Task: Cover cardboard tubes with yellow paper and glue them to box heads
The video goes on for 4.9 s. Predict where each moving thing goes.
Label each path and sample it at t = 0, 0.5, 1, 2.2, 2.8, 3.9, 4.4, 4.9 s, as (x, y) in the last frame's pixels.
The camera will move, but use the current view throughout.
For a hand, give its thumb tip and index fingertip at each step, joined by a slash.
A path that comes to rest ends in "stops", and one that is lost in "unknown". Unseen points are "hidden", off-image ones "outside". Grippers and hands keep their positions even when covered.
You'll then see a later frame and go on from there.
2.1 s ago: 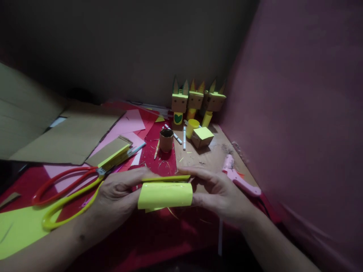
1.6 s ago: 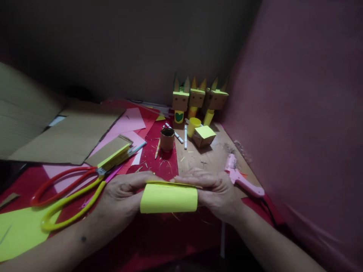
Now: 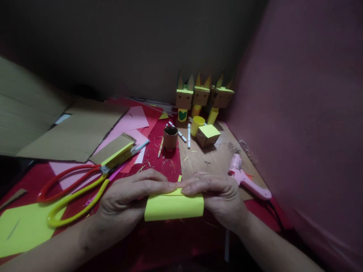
yellow paper-covered tube: (174, 206) (174, 205) (176, 205) (173, 205) (170, 201) (173, 203) (168, 191) (165, 184)
left hand: (165, 198)/(179, 192) (164, 197)/(178, 190) (164, 200)/(180, 192) (162, 202)/(173, 198) (158, 196)/(170, 192) (160, 194)/(172, 203) (152, 184)/(166, 185) (152, 179)/(163, 179)
right hand: (187, 199)/(186, 193) (189, 197)/(197, 196) (190, 196)/(199, 193) (192, 196)/(197, 195) (194, 184)/(203, 175) (186, 174)/(172, 176) (216, 141)/(215, 156) (196, 151)/(202, 154)

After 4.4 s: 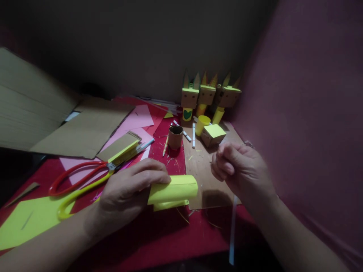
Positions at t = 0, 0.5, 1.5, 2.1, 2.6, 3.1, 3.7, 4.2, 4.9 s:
yellow paper-covered tube: (174, 190) (170, 183) (180, 179) (177, 175) (175, 176) (176, 183) (177, 184) (178, 186) (189, 164)
left hand: (158, 182)/(172, 184) (157, 177)/(169, 177) (160, 167)/(167, 155) (165, 170)/(165, 182) (170, 174)/(168, 181) (170, 182)/(169, 190) (169, 178)/(168, 186) (164, 175)/(165, 182) (167, 163)/(160, 175)
right hand: (224, 141)/(223, 156) (203, 151)/(209, 153) (178, 176)/(166, 174) (175, 176)/(166, 165) (173, 177)/(165, 171) (169, 191)/(165, 179) (168, 187)/(165, 178) (169, 187)/(167, 187) (189, 172)/(190, 150)

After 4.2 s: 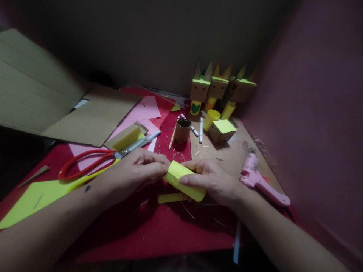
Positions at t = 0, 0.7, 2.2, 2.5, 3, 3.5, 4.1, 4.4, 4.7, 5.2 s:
yellow paper-covered tube: (185, 181) (198, 159) (207, 164) (207, 164) (207, 164) (207, 164) (207, 164) (207, 164) (207, 164) (205, 162)
left hand: (170, 167)/(172, 175) (174, 156)/(167, 168) (177, 167)/(175, 172) (176, 162)/(161, 180) (178, 169)/(176, 177) (173, 154)/(156, 179) (179, 180)/(161, 188) (180, 173)/(169, 179) (182, 183)/(180, 185) (178, 147)/(169, 127)
right hand: (176, 180)/(173, 180) (198, 166)/(199, 144) (264, 155)/(265, 165) (264, 153)/(253, 162) (251, 131)/(252, 129) (246, 140)/(245, 140) (242, 139)/(239, 141) (241, 138)/(244, 146) (234, 142)/(229, 144) (202, 177)/(199, 153)

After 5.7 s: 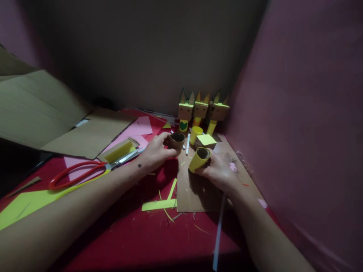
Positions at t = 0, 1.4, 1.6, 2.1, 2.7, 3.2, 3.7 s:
plain brown cardboard tube: (176, 143) (185, 158) stops
left hand: (180, 152)/(178, 143) (187, 171)/(188, 157) (188, 170)/(190, 159) (188, 171)/(188, 162) (187, 172)/(189, 162) (186, 174)/(190, 163) (186, 175)/(190, 164)

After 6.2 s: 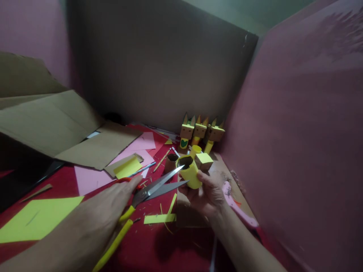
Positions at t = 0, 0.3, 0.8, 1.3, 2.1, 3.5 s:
yellow paper-covered tube: (189, 172) (188, 177) (188, 177) (190, 176) (191, 177) (189, 179)
scissors with red and yellow handles: (139, 197) (145, 195) (147, 195) (148, 202) (147, 204) (147, 206)
left hand: (121, 209)/(140, 181) (131, 206)/(149, 175) (136, 204)/(149, 183) (136, 215)/(150, 186) (133, 217)/(148, 186) (128, 220)/(145, 189)
right hand: (196, 174)/(189, 167) (195, 179)/(187, 173) (196, 179)/(186, 174) (195, 182)/(191, 169) (191, 185)/(195, 171) (183, 190)/(194, 174)

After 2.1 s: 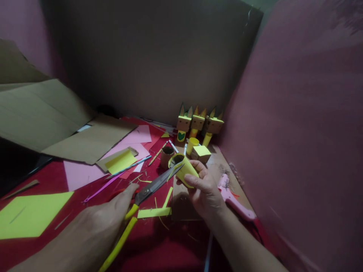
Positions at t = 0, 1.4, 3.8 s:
yellow paper-covered tube: (185, 171) (183, 173) (176, 181)
scissors with red and yellow handles: (140, 199) (138, 201) (133, 208)
left hand: (124, 213)/(140, 180) (119, 215)/(135, 184) (112, 223)/(128, 193)
right hand: (184, 179)/(190, 164) (176, 184)/(188, 168) (170, 197)/(173, 172)

